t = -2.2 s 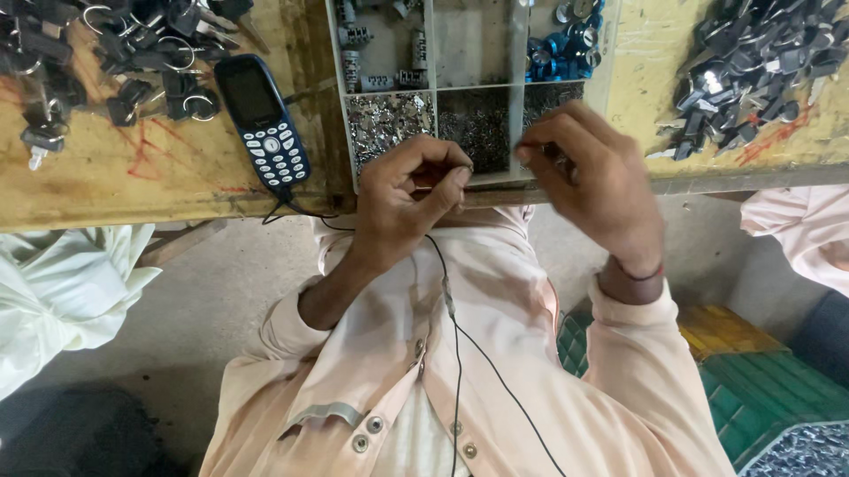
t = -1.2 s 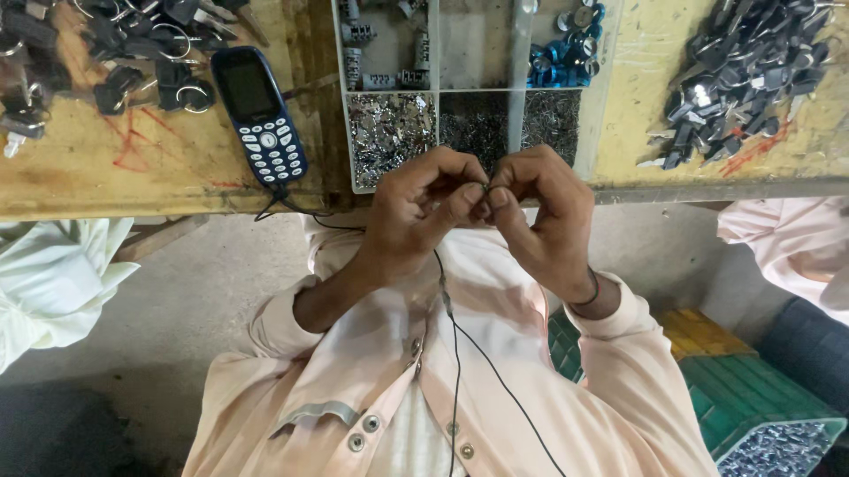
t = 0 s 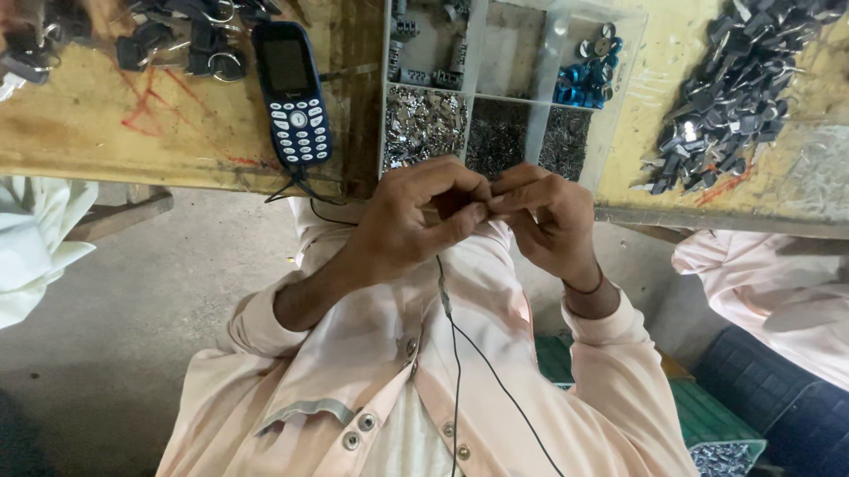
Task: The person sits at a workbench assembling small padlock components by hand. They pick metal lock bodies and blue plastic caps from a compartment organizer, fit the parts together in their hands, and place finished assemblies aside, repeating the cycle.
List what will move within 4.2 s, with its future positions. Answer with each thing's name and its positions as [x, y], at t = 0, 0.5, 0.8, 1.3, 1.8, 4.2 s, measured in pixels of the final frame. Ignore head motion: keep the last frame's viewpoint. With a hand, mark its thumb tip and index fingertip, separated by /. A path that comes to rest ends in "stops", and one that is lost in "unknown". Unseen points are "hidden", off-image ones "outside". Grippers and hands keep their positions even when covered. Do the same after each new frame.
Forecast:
grey metal lock cylinder: hidden hidden [503, 151] [495, 187] [483, 178] [460, 163]
left hand: [479, 212]/[481, 199] [463, 179]/[470, 177] [468, 171]/[469, 170] [482, 195]/[473, 194] [497, 213]/[486, 183] [487, 169]/[494, 151]
right hand: [497, 203]/[502, 198] [458, 10]/outside [489, 161]/[483, 129] [508, 181]/[501, 163] [501, 195]/[506, 170] [749, 69]/[768, 59]

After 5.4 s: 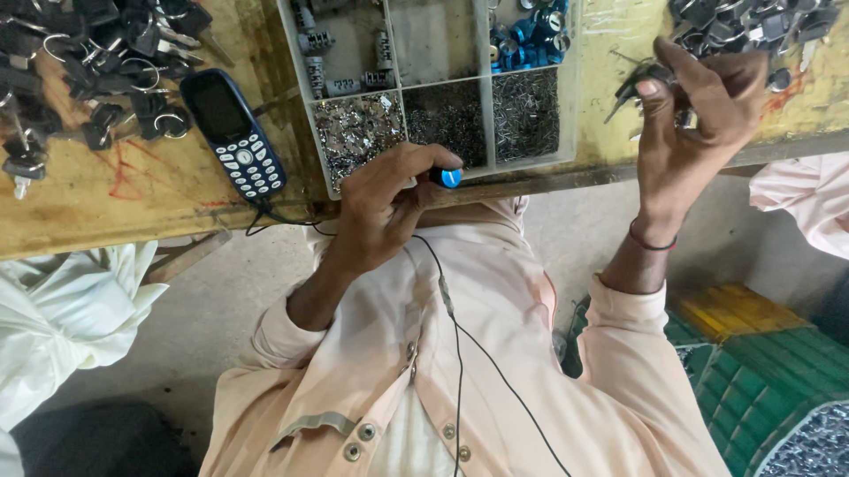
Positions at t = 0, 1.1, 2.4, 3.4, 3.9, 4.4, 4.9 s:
grey metal lock cylinder: [436, 175] [451, 197] [597, 21] stops
blue lock cap: [451, 176] [466, 198] [596, 35] stops
black-headed keys on a ring: [645, 85] [519, 196] [599, 64] stops
tiny silver metal plate: hidden hidden hidden [399, 158] [428, 169] [424, 166] [448, 174]
left hand: [446, 182]/[450, 158] [447, 206]/[453, 178] [373, 167]/[367, 150] [400, 170]/[398, 145] [425, 166]/[426, 157] [419, 171]/[418, 149] [437, 175]/[450, 149]
right hand: [630, 86]/[660, 55] [511, 177]/[500, 143] [440, 151]/[449, 139] [471, 144]/[470, 146] [487, 160]/[480, 161] [492, 161]/[489, 166] [480, 170]/[474, 175]

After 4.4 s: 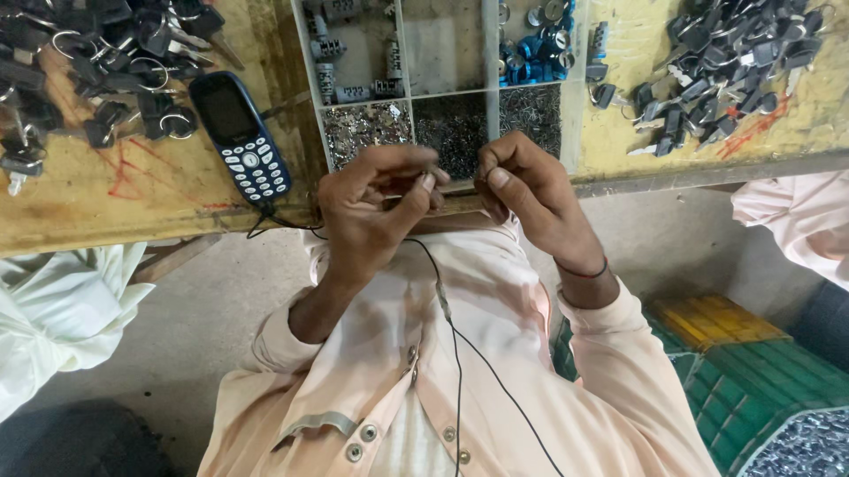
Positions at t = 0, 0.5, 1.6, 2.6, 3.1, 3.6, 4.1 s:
grey metal lock cylinder: [328, 49] [328, 49] [328, 49] [328, 49] [328, 49] [328, 49] [395, 124]
tiny silver metal plate: [430, 175] [453, 183] [448, 189] [458, 191] [448, 201] [434, 199] hidden
left hand: [425, 180]/[424, 158] [442, 184]/[456, 159] [443, 194]/[446, 187] [445, 195]/[454, 187] [446, 210]/[445, 202] [424, 203]/[432, 197] [398, 182]/[404, 176]
right hand: [495, 172]/[491, 176] [482, 181]/[476, 185] [508, 154]/[516, 146] [468, 197]/[475, 188] [466, 198]/[467, 199] [435, 105]/[430, 96] [399, 148]/[373, 91]

